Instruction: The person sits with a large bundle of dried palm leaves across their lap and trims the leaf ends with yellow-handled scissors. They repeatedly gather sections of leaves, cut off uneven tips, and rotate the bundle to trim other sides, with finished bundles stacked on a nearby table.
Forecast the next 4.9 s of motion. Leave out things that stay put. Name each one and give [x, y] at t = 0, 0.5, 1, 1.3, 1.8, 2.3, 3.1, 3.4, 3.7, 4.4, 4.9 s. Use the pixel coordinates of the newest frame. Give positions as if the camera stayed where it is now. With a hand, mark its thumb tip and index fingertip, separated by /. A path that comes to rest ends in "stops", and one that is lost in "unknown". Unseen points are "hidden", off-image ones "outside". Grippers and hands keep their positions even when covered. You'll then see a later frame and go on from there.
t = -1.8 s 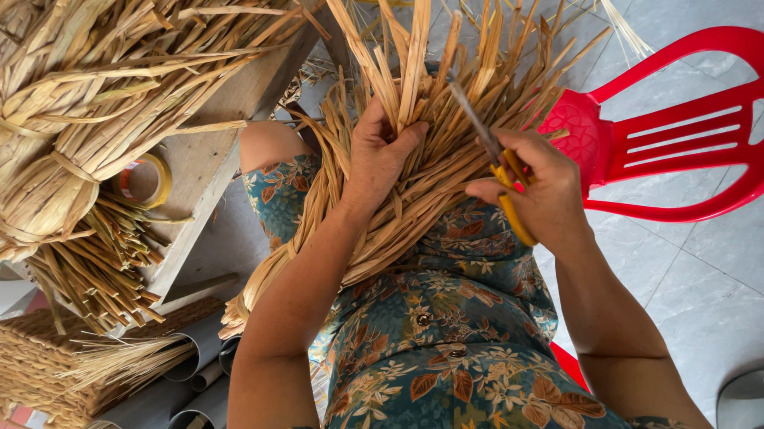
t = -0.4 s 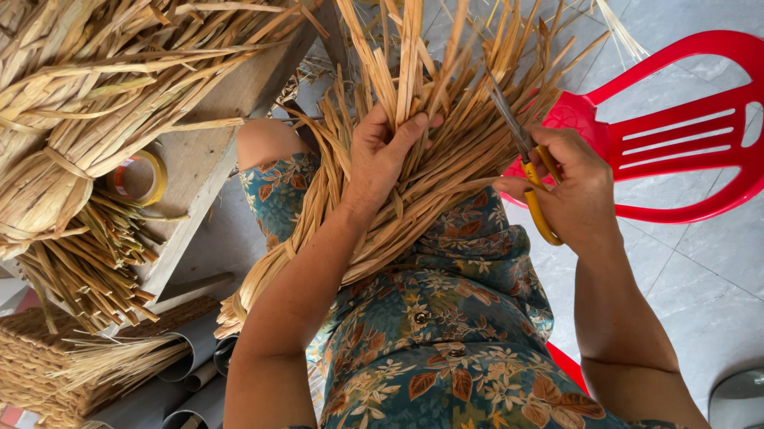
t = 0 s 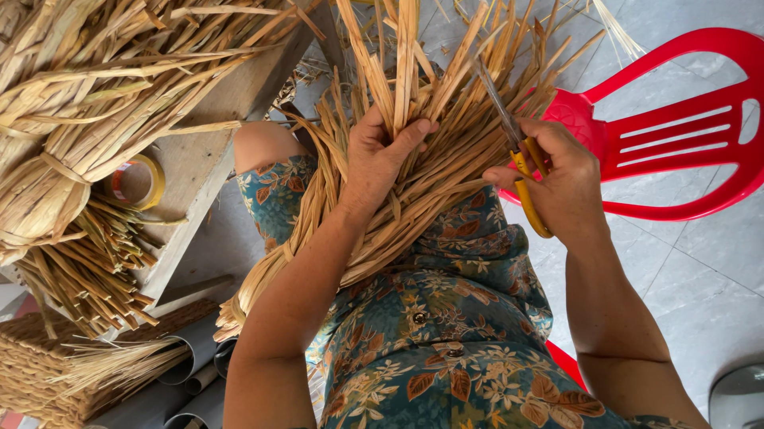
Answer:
tied bundle of dried palm leaves: [403, 200] [403, 199] [402, 199] [402, 200] [401, 201] [401, 202] [406, 199] [406, 198] [405, 200] [390, 194] [388, 196]
yellow-handled scissors: [518, 151] [515, 154] [539, 148] [502, 137] [510, 137] [519, 158] [544, 156] [556, 160] [599, 151] [535, 156] [530, 155]
left hand: [423, 123]/[421, 104] [421, 122]/[418, 103] [427, 125]/[418, 102] [434, 133]/[424, 97] [433, 129]/[426, 93] [454, 127]/[444, 94] [439, 131]/[429, 115] [440, 136]/[431, 120] [442, 144]/[437, 120] [323, 134]/[305, 124] [367, 172]/[377, 180]
right hand: [485, 176]/[513, 123] [482, 178]/[505, 129] [504, 166]/[521, 133] [470, 166]/[503, 114] [483, 165]/[507, 119] [494, 181]/[501, 138] [511, 182]/[534, 134] [526, 178]/[540, 146] [558, 176]/[584, 137] [513, 173]/[527, 148] [514, 172]/[518, 146]

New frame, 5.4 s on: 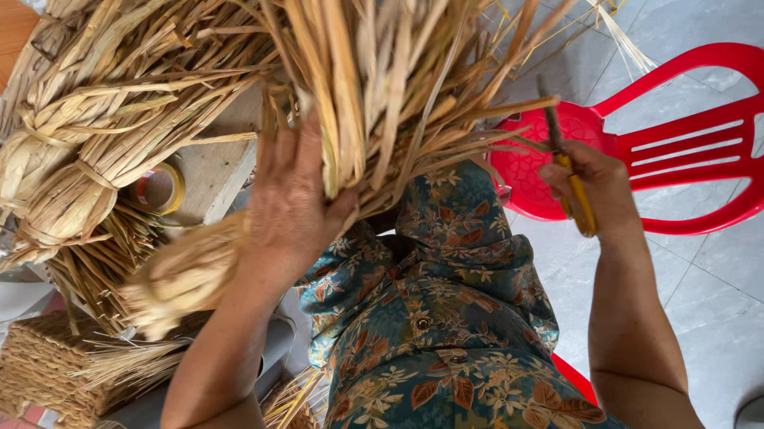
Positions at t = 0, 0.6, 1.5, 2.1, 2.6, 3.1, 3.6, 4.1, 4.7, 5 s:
tied bundle of dried palm leaves: [352, 161] [367, 146] [370, 168] [374, 169] [372, 175] [372, 176] [378, 180] [384, 183] stops
yellow-handled scissors: [562, 157] [581, 171] [509, 184] [484, 190] [499, 179] [501, 149] [508, 166] [511, 180] [512, 186] [535, 168]
left hand: [351, 190]/[310, 109] [386, 166]/[348, 113] [366, 140]/[361, 118] [368, 148]/[359, 121] [353, 158]/[341, 121] [358, 163]/[351, 126] [375, 169]/[371, 134] [384, 173]/[379, 140] stops
right hand: [543, 172]/[543, 153] [549, 198]/[563, 150] [489, 213]/[494, 165] [459, 216]/[468, 162] [474, 211]/[483, 154] [483, 188]/[489, 129] [483, 191]/[483, 161] [487, 204]/[492, 179] [491, 212]/[495, 181] [514, 190]/[514, 164]

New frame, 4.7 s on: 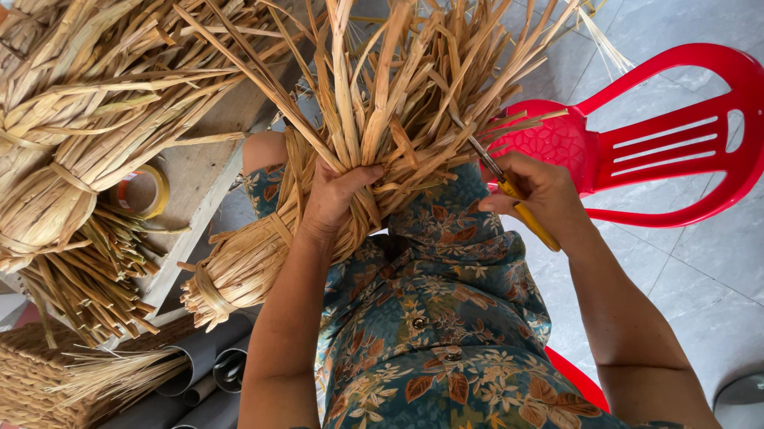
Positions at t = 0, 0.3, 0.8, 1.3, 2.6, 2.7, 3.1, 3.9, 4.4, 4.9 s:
tied bundle of dried palm leaves: [377, 185] [376, 187] [377, 188] [375, 188] [353, 167] [363, 175] [362, 183] [365, 186] [365, 188] [366, 179]
yellow-handled scissors: [505, 182] [527, 164] [538, 128] [539, 159] [464, 186] [467, 190] [470, 189] [481, 200] [487, 209] [482, 213]
left hand: [378, 173]/[371, 138] [378, 174]/[371, 138] [383, 178]/[380, 145] [392, 176]/[391, 154] [415, 187]/[389, 126] [407, 191]/[365, 121] outside outside outside [481, 130]/[475, 96]
right hand: [485, 209]/[487, 178] [507, 186]/[506, 161] [521, 140]/[514, 128] [501, 184]/[523, 136] [435, 207]/[457, 134] [441, 208]/[463, 141] [445, 204]/[464, 142] [457, 214]/[472, 154] [462, 222]/[478, 162] [461, 226]/[475, 168]

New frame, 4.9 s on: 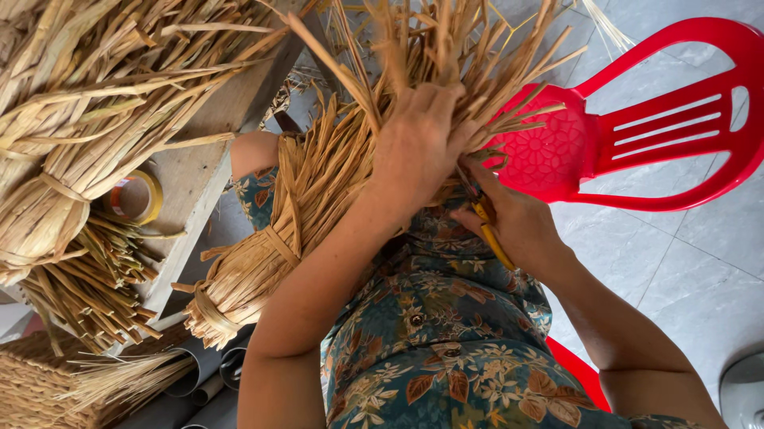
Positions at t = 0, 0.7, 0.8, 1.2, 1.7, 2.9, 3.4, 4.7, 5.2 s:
tied bundle of dried palm leaves: [358, 176] [373, 181] [371, 181] [370, 184] [372, 183] [385, 193] [374, 192] [388, 202] [382, 201]
yellow-handled scissors: [479, 206] [488, 209] [493, 207] [623, 284] [512, 190] [524, 175] [516, 177] [525, 141] [522, 185]
left hand: [473, 122]/[465, 87] [382, 130]/[359, 105] [372, 146]/[348, 134] [470, 216]/[463, 155] [445, 206]/[448, 177] [488, 74]/[485, 69] [487, 123]/[483, 116] [394, 111]/[387, 80] [409, 118]/[397, 83]
right hand: [457, 220]/[470, 160] [464, 227]/[472, 161] [472, 232]/[477, 165] [586, 319]/[542, 250] [484, 207]/[493, 144] [518, 184]/[499, 154] [513, 190]/[489, 167] [543, 121]/[500, 135] [485, 200]/[497, 154]

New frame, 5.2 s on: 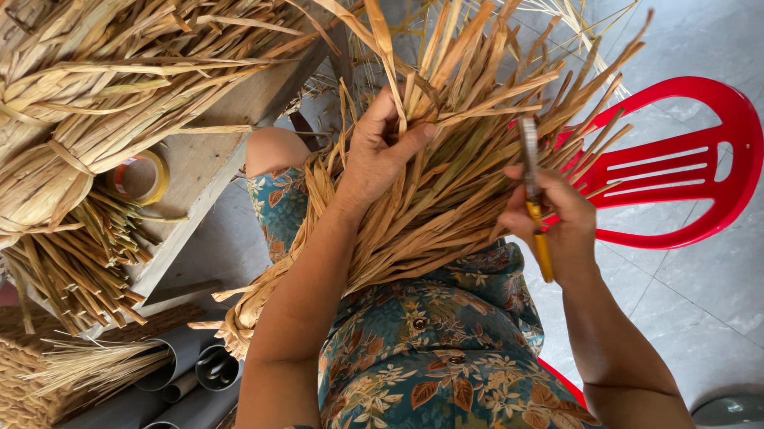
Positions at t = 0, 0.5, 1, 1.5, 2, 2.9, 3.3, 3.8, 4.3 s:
tied bundle of dried palm leaves: [396, 206] [393, 216] [389, 224] [391, 212] [424, 194] [405, 219] stops
yellow-handled scissors: [534, 205] [504, 191] [507, 201] [517, 210] [506, 213] [555, 219] [540, 201] [536, 201] [623, 183]
left hand: [432, 130]/[426, 96] [359, 103]/[300, 59] [469, 157]/[427, 98] [488, 145]/[449, 75] [470, 141]/[466, 107] [431, 146]/[432, 111] [439, 147]/[436, 120] [443, 158]/[439, 130] [444, 158]/[446, 127]
right hand: [496, 216]/[513, 173] [484, 202]/[487, 178] [489, 211]/[494, 195] [486, 191]/[502, 165] [475, 206]/[500, 176] [515, 243]/[549, 189] [508, 227]/[546, 173] [506, 218]/[528, 173] [570, 199]/[618, 151]

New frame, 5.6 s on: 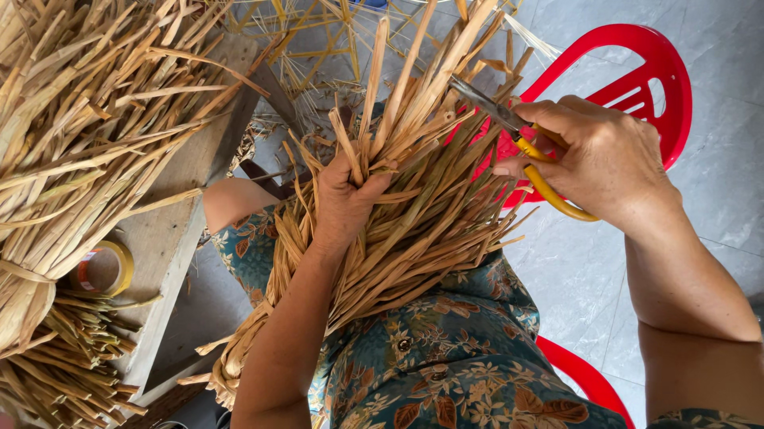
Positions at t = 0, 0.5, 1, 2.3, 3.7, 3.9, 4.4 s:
tied bundle of dried palm leaves: [370, 248] [370, 244] [368, 245] [364, 238] [329, 197] [341, 199] [350, 204]
yellow-handled scissors: [524, 143] [526, 158] [520, 149] [499, 183] [514, 223] [472, 217] [441, 240]
left hand: [387, 173]/[387, 155] [384, 161]/[384, 148] [389, 165]/[387, 153] [347, 137]/[327, 105] [390, 269]/[382, 183] [387, 263]/[391, 226] [341, 225]/[291, 178]
right hand: [501, 171]/[519, 117] [500, 186]/[506, 132] [498, 183]/[510, 129] [477, 207]/[486, 162] [489, 247]/[489, 197] [459, 243]/[455, 192] [429, 267]/[421, 217]

